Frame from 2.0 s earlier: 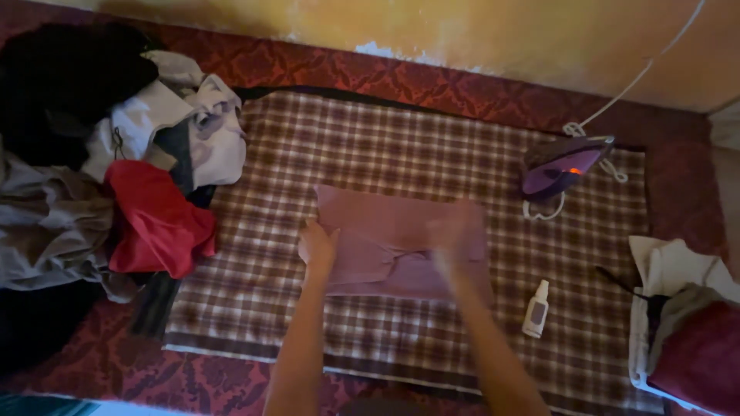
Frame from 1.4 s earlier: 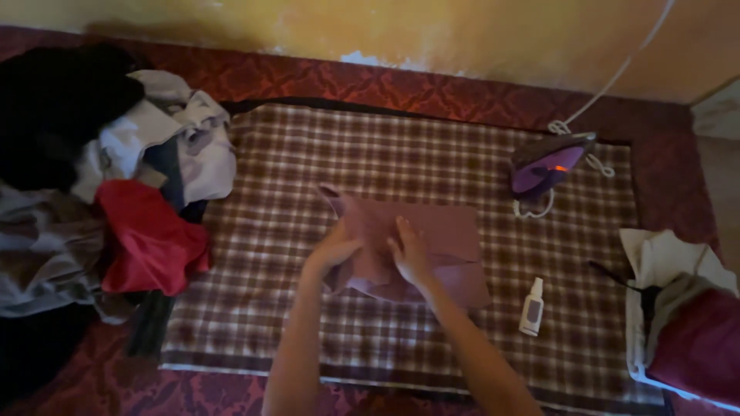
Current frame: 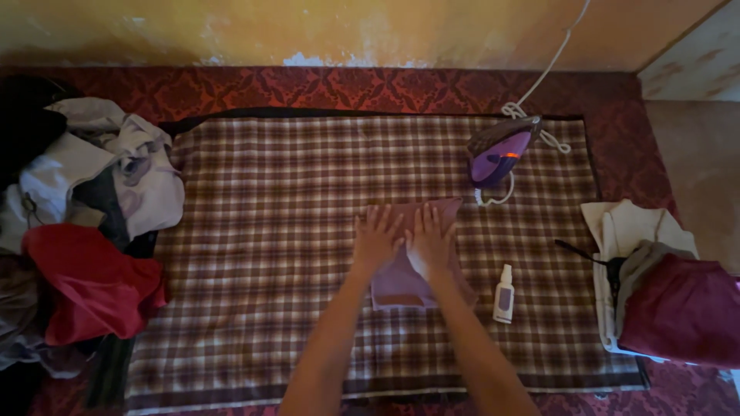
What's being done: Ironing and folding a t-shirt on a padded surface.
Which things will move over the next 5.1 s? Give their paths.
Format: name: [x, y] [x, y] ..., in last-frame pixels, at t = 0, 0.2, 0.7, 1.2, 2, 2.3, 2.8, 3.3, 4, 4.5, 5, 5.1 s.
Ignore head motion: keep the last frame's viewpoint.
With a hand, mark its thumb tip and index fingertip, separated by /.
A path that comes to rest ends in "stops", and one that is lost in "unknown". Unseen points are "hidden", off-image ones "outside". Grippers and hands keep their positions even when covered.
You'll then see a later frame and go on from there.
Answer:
mauve pink t-shirt: [410, 257] [410, 257] [415, 255] [363, 225] [355, 225] stops
purple electric iron: [499, 151] [499, 151] [499, 151] [499, 151] [499, 151] [493, 143] [433, 178] [390, 216] [351, 223] [317, 230] [357, 237] [374, 235]
left hand: [405, 237]/[401, 210] [403, 226]/[399, 198] [413, 228]/[403, 206] [332, 223]/[319, 218] [355, 245]/[342, 217] [336, 253]/[315, 228] [326, 253]/[308, 230] [320, 253]/[312, 235] [308, 253]/[300, 230] [293, 257]/[281, 235] [301, 247]/[284, 228] [319, 239]/[302, 217]
right hand: [407, 231]/[421, 209] [397, 257]/[425, 228] [440, 269]/[463, 259] [390, 206]/[402, 179] [387, 240]/[405, 215] [469, 176]/[494, 163] [437, 160]/[454, 169] [390, 190]/[403, 203] [347, 196]/[368, 205] [318, 202]/[325, 199] [356, 213]/[377, 219] [379, 209]/[396, 212]

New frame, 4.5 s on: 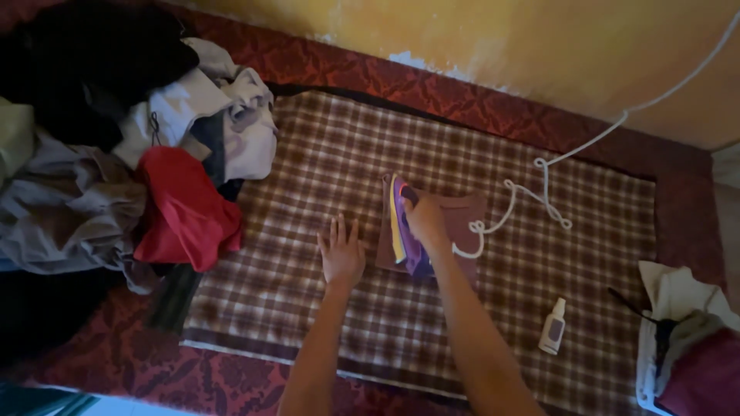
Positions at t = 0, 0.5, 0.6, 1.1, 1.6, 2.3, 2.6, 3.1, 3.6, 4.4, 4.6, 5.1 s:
mauve pink t-shirt: [431, 233] [431, 233] [431, 233] [431, 233] [431, 233] [431, 233] [427, 232] [443, 248] [531, 287] [723, 387] [725, 409] [734, 406]
purple electric iron: [408, 226] [442, 243] [462, 246] [505, 240] [558, 176] [572, 205] stops
left hand: [361, 243]/[354, 219] [373, 236]/[359, 214] [392, 234]/[380, 208] [424, 241]/[416, 213] [424, 240]/[416, 213] [416, 232]/[405, 204] [397, 219]/[369, 208] [405, 232]/[403, 221] [480, 256]/[474, 242] [641, 339]/[636, 311] [641, 357]/[637, 326] [637, 362]/[630, 328]
right hand: [404, 199]/[407, 197] [433, 219]/[449, 229] [457, 220]/[470, 228] [492, 215]/[502, 225] [526, 191]/[546, 186] [517, 213]/[528, 211] [455, 239]/[470, 242] [475, 258]/[477, 241] [566, 298]/[572, 271] outside outside outside

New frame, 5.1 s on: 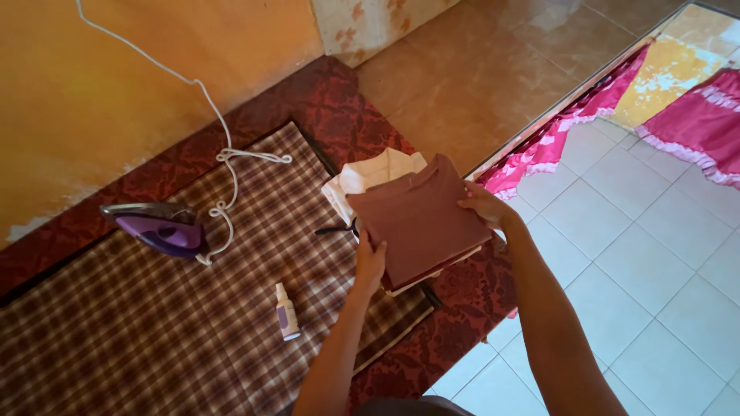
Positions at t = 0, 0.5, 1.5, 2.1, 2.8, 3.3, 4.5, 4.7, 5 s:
left hand: [385, 241]/[367, 223] [411, 240]/[393, 211] [283, 266]/[269, 245] [125, 389]/[125, 359] outside outside outside outside outside
right hand: [457, 201]/[451, 182] [412, 228]/[421, 194] [383, 202]/[378, 183] [272, 258]/[270, 236] [90, 366]/[85, 334] outside outside outside outside

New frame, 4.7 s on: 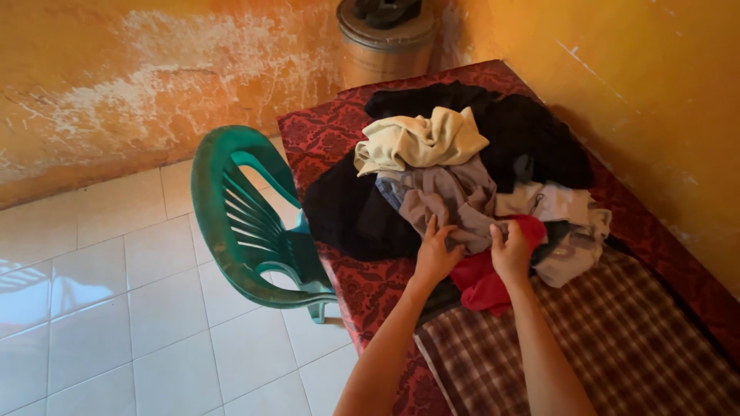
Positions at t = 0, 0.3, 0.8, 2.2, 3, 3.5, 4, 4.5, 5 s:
grey-brown t-shirt: [446, 205] [451, 208] [496, 249] [601, 313] outside outside outside outside outside
left hand: [463, 246]/[454, 220] [455, 241]/[456, 228] [502, 257]/[505, 245] [568, 310]/[578, 293] [647, 400]/[659, 372] [604, 401]/[620, 396] [564, 385]/[567, 372] outside outside
right hand: [491, 224]/[499, 224] [502, 221]/[508, 221] [561, 249]/[571, 265] [650, 337]/[653, 336] outside outside outside outside outside

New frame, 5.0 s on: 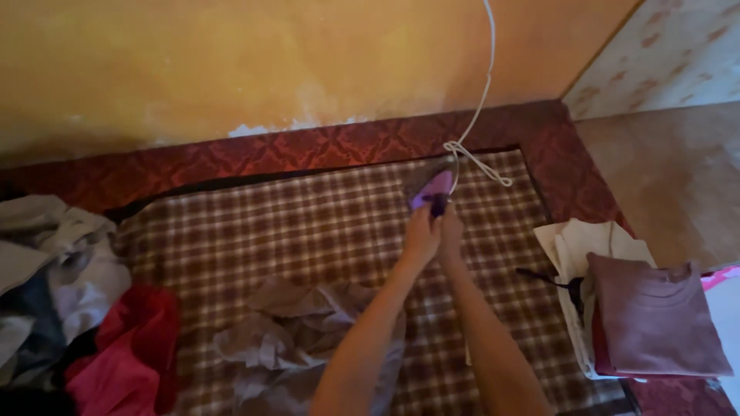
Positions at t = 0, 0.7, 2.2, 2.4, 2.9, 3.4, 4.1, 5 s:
purple electric iron: [430, 187] [480, 184] [480, 177] stops
grey-brown t-shirt: [303, 347] [303, 347] [303, 347] [332, 365] [334, 349] [318, 336] [334, 324] [340, 311]
left hand: [439, 216]/[432, 203] [485, 215]/[482, 202] [353, 284]/[345, 259] [349, 307]/[341, 274] [312, 273]/[310, 261] [254, 261]/[258, 247] [227, 225]/[230, 215] [326, 332]/[313, 304]
right hand: [437, 210]/[440, 210] [492, 205]/[483, 215] [388, 276]/[402, 257] [386, 300]/[399, 274] [426, 284]/[424, 276] [464, 239]/[457, 221] [443, 198]/[442, 187] [443, 305]/[447, 288]

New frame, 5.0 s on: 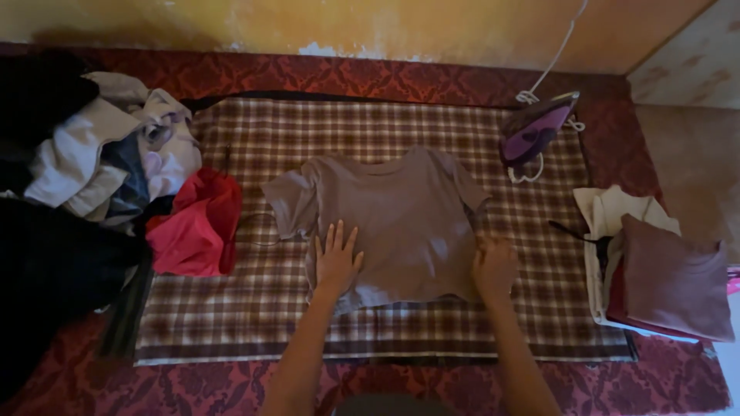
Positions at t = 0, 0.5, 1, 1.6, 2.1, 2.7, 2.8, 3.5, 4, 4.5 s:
small white spray bottle: hidden [506, 257] [510, 268] [423, 220] [403, 227] [394, 240] [405, 243] [426, 237] [459, 246] [544, 258]
left hand: [362, 252]/[354, 226] [413, 257]/[404, 232] [511, 273]/[500, 259] [422, 222]/[418, 210] [347, 245]/[334, 221] [341, 242]/[328, 219] [341, 241]/[327, 219] [341, 240]/[329, 219] [361, 245]/[350, 223] [532, 266]/[538, 245]
right hand: [476, 248]/[483, 233] [487, 255]/[507, 237] [498, 265]/[505, 267] [417, 220]/[432, 192] [396, 226]/[405, 199] [388, 239]/[392, 217] [396, 246]/[401, 222] [421, 232]/[432, 209] [451, 247]/[462, 222] [559, 248]/[531, 248]

